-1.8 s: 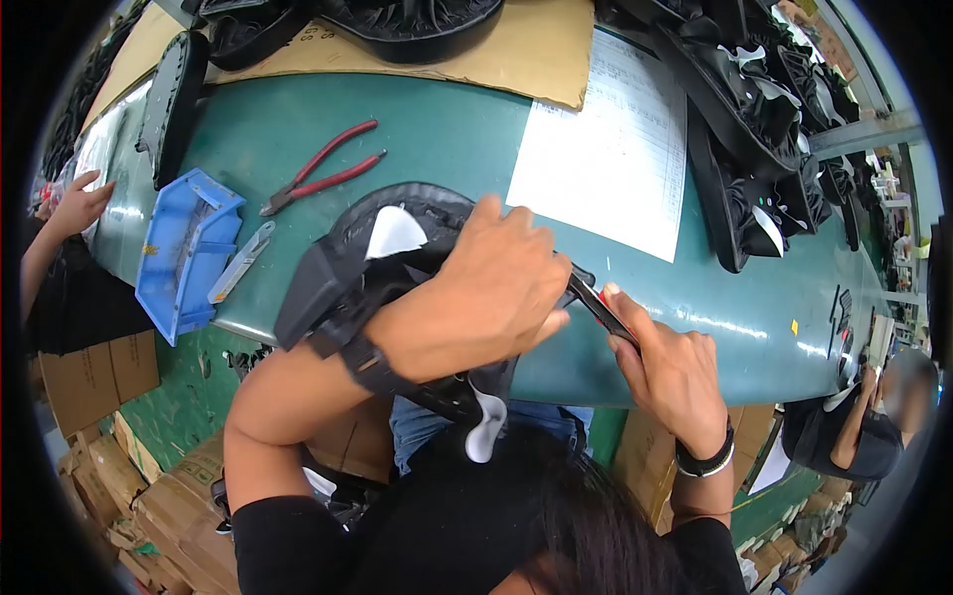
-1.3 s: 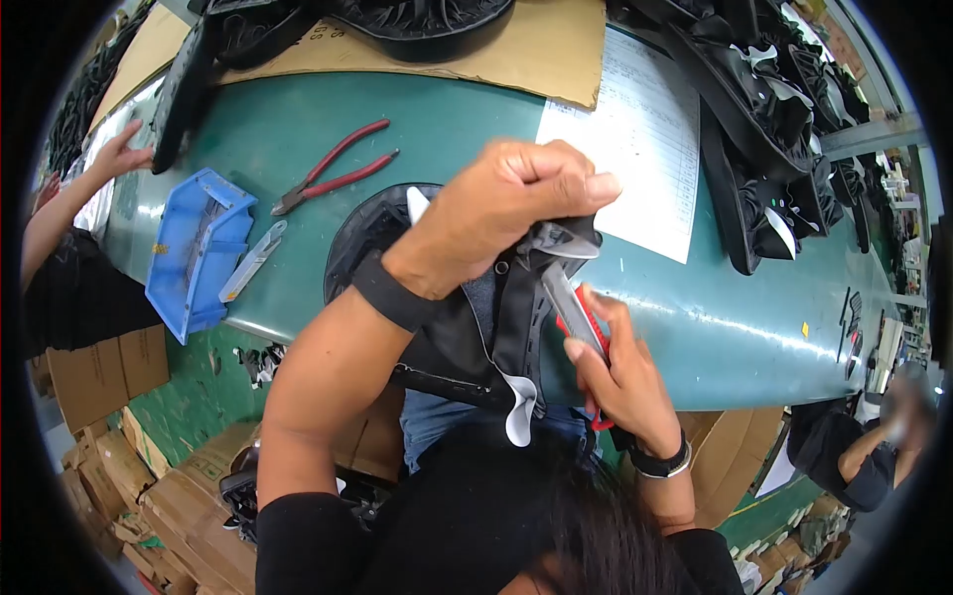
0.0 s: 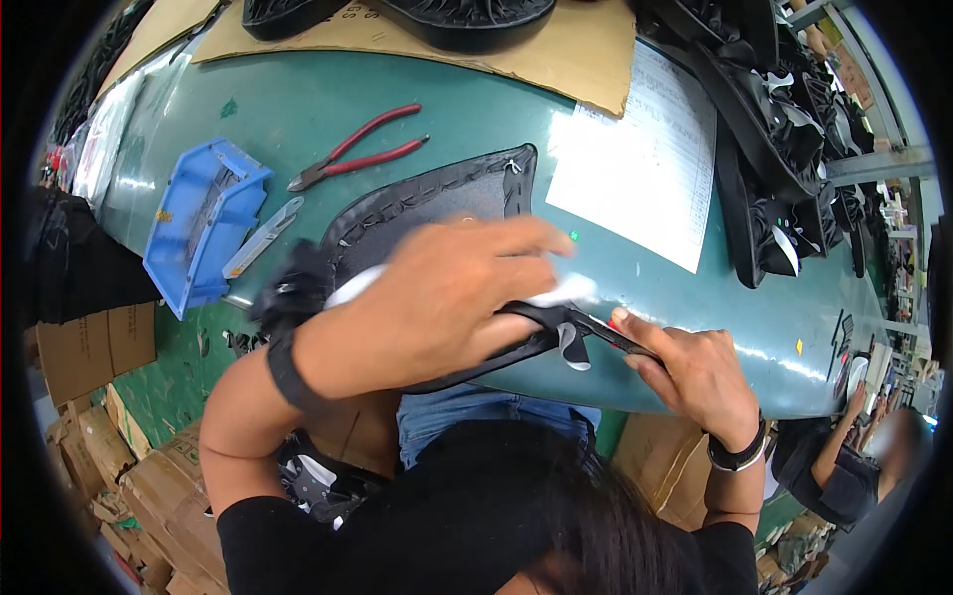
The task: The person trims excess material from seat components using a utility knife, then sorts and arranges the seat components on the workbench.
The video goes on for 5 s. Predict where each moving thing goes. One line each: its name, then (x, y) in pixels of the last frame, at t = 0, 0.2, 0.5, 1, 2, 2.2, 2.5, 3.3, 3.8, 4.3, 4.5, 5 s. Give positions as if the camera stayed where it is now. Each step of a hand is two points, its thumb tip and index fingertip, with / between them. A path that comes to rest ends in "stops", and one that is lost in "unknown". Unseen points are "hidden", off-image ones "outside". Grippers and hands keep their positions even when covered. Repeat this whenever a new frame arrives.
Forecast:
red utility knife: (614, 336) (611, 340) (608, 345) (595, 378) (624, 348) (596, 305) (615, 38) (623, 338) (632, 293) (625, 388) (628, 365) (622, 397)
black seat pad: (439, 260) (437, 258) (433, 260) (452, 285) (477, 331) (478, 330) (292, 35) (177, 63) stops
black seat pad: hidden hidden hidden hidden hidden hidden outside (500, 295) (518, 310) (527, 306) (523, 321) (545, 309)
black and white fabric scrap: hidden hidden hidden (511, 276) (302, 327) (406, 342) (206, 226) hidden hidden hidden hidden hidden
left hand: (529, 324)/(532, 298) (532, 300)/(567, 286) (529, 302)/(534, 288) (525, 201)/(497, 212) (104, 280)/(176, 288) (402, 299)/(380, 285) (150, 231)/(192, 174) (411, 331)/(388, 275) (549, 317)/(554, 299) (531, 286)/(511, 291) (573, 321)/(544, 314) (506, 159)/(474, 200)
right hand: (635, 362)/(618, 309) (631, 366)/(615, 315) (631, 367)/(616, 316) (597, 408)/(606, 352) (609, 370)/(630, 335) (588, 311)/(596, 279) (573, 64)/(586, 48) (593, 365)/(587, 344) (639, 319)/(639, 256) (647, 428)/(638, 370) (653, 396)/(642, 345) (629, 434)/(635, 377)

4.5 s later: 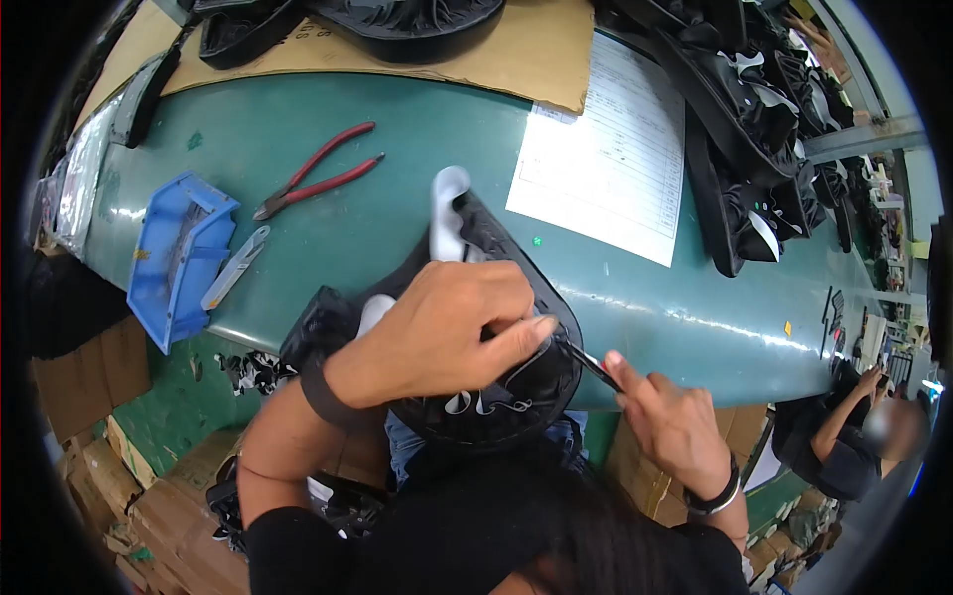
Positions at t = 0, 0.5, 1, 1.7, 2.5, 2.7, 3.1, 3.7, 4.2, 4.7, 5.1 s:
red utility knife: (599, 370) (597, 401) (594, 411) (585, 337) (586, 333) (576, 339) (591, 372) (576, 326) (554, 333) (570, 345) (548, 370)
black seat pad: (474, 342) (472, 344) (470, 340) (425, 327) (430, 295) (430, 299) (438, 294) (428, 296) (418, 303) (406, 278) (396, 268)
left hand: (531, 334)/(501, 329) (432, 185)/(408, 229) (470, 222)/(442, 242) (454, 231)/(426, 254) (508, 295)/(493, 282) (524, 330)/(496, 320) (527, 294)/(505, 296) (557, 251)/(518, 264) (548, 229)/(501, 255) (397, 252)/(404, 228) (491, 302)/(464, 301)
right hand: (628, 399)/(610, 350) (608, 437)/(609, 381) (593, 440)/(607, 385) (595, 364)/(590, 309) (604, 358)/(583, 306) (598, 367)/(580, 311) (612, 401)/(599, 351) (583, 360)/(588, 307) (551, 350)/(551, 304) (591, 365)/(565, 315) (564, 404)/(550, 347)

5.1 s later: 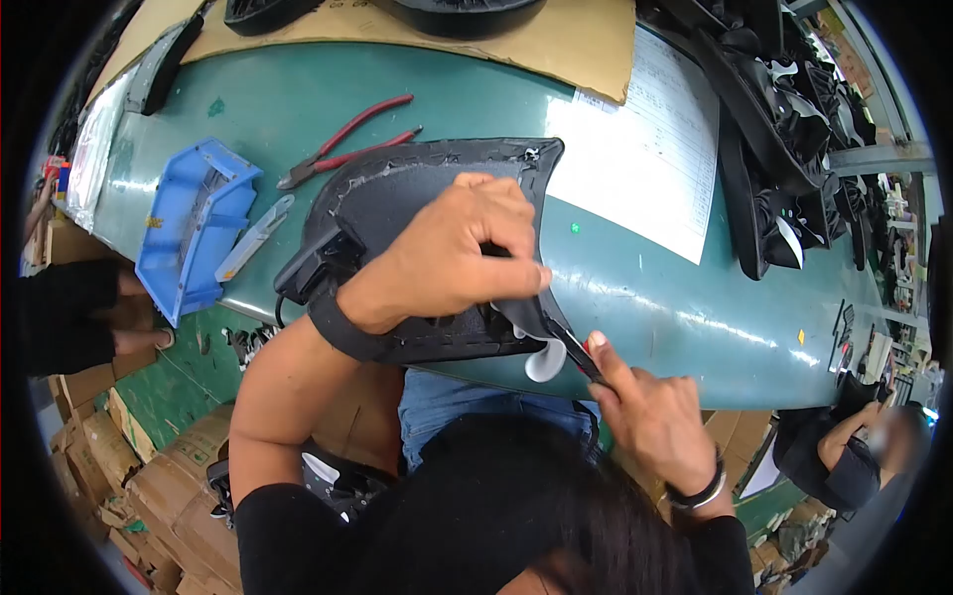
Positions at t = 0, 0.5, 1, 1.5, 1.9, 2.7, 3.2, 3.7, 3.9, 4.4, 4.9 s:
red utility knife: (582, 360) (602, 295) (591, 356) (582, 215) outside (676, 313) (636, 293) (637, 392) (644, 389) (641, 371) (631, 390)
black seat pad: (432, 245) (440, 334) (480, 351) (453, 332) (119, 43) (161, 60) stops
black seat pad with green sticker: (457, 15) (457, 15) (457, 15) (457, 15) outside (519, 312) (523, 309) (526, 315) (520, 320) (521, 322) (509, 329)
black and white fabric scrap: hidden (447, 285) (271, 216) (285, 297) (285, 297) hidden hidden hidden hidden hidden hidden
left hand: (538, 286)/(509, 283) (452, 254)/(420, 248) (47, 247)/(98, 274) (396, 383)/(397, 343) (418, 461)/(451, 421) (556, 335)/(582, 293) (548, 318)/(551, 302) (592, 333)/(575, 308) (611, 323)/(582, 313) (480, 123)/(486, 162) (586, 234)/(567, 253)
right hand: (594, 395)/(587, 337) (624, 331)/(615, 269) (584, 384)/(608, 326) (572, 231)/(582, 209) outside (661, 337)/(676, 295) (664, 319)/(608, 276) (640, 428)/(653, 377) (645, 412)/(660, 361) (643, 395)/(650, 345) (628, 403)/(642, 352)

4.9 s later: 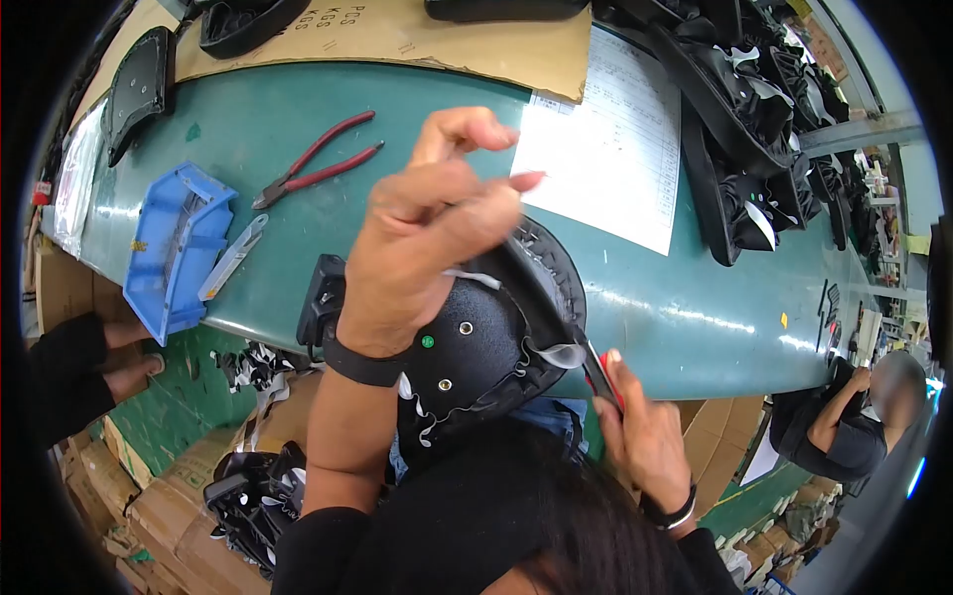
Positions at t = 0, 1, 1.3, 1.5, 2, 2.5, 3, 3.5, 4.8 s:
red utility knife: (602, 382) (590, 357) (599, 360) (595, 359) (601, 305) (561, 304) (540, 339) (550, 352) (559, 392)
black seat pad with green sticker: (469, 327) (454, 316) (443, 284) (438, 284) (425, 280) (430, 277) (421, 276) (412, 272) (448, 346)
black and white fabric scrap: hidden hidden hidden hidden hidden (514, 268) (500, 166) (482, 338) (240, 328)
left hand: (527, 228)/(511, 249) (538, 223)/(513, 237) (543, 347)/(525, 336) (557, 325)/(530, 325) (549, 289)/(529, 276) (573, 157)/(547, 196) (495, 60)/(534, 113) (465, 310)/(462, 289) (80, 334)/(89, 356)
right hand: (600, 396)/(609, 344) (588, 392)/(593, 338) (610, 381)/(595, 335) (606, 385)/(596, 335) (611, 334)/(610, 282) (559, 319)/(565, 281) (535, 355)/(528, 314) (552, 376)/(545, 325) (552, 422)/(576, 370)

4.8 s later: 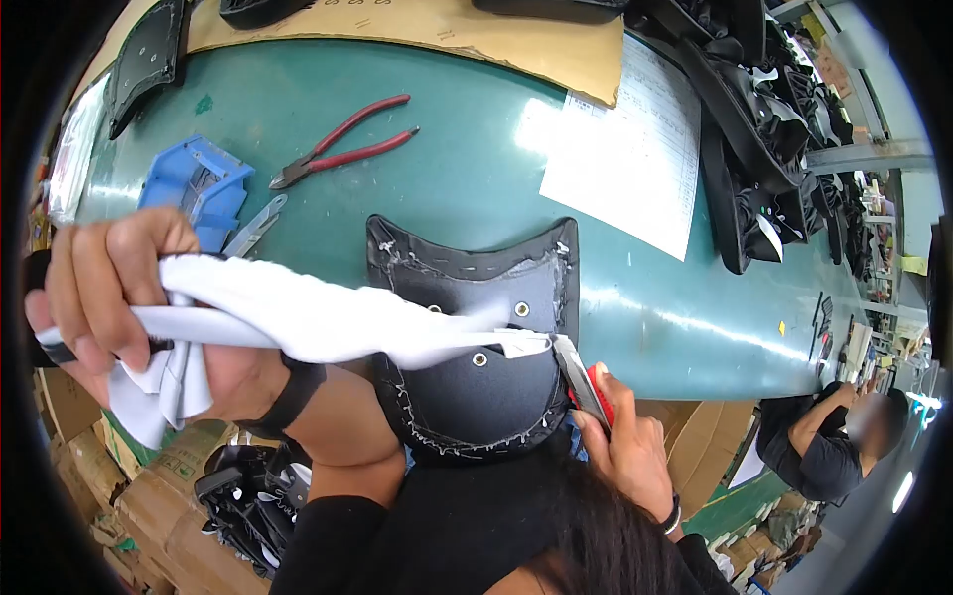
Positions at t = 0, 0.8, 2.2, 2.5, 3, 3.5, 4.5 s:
red utility knife: (587, 390) (543, 294) (675, 265) (633, 275) (633, 335) (646, 382) (630, 341)
black seat pad with green sticker: (476, 342) (408, 337) (168, 86) stops
black seat pad with green sticker: (548, 7) (548, 7) (516, 289) (520, 310) (516, 313) (537, 324) (497, 329)
black and white fabric scrap: (276, 320) (412, 469) hidden hidden hidden hidden hidden
left hand: (74, 325)/(85, 352) (385, 491)/(382, 457) (415, 291)/(400, 231) (553, 327)/(565, 283) (544, 311)/(564, 282) (588, 309)/(594, 302) (577, 316)/(553, 305)
right hand: (579, 419)/(604, 368) (502, 341)/(551, 259) (663, 292)/(668, 261) (642, 295)/(644, 243) (650, 382)/(634, 329) (653, 412)/(662, 360) (646, 376)/(645, 326)

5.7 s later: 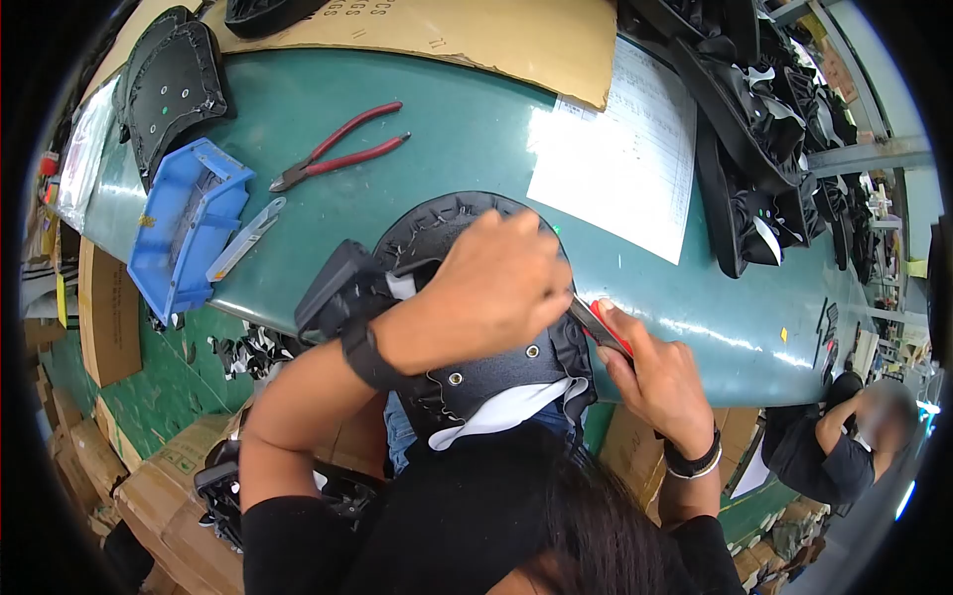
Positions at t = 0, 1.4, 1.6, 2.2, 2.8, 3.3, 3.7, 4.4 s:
red utility knife: (602, 327) (607, 366) (606, 356) (593, 331) (588, 334) (568, 374) (587, 357) (589, 339)
black seat pad with green sticker: (479, 315) (468, 304) (480, 309) (469, 301) (447, 270) (450, 273) (437, 274) (429, 321)
left hand: (550, 311)/(526, 299) (598, 295)/(556, 307) (592, 265)/(553, 277) (603, 264)/(553, 281) (561, 264)/(531, 242) (522, 260)/(506, 253) (549, 350)/(519, 329) (430, 249)/(398, 257)
right hand: (605, 359)/(606, 307) (601, 397)/(617, 346) (604, 384)/(624, 334) (583, 349)/(601, 302) (598, 357)/(581, 306) (573, 398)/(572, 348) (585, 380)/(579, 332) (608, 375)/(601, 322)

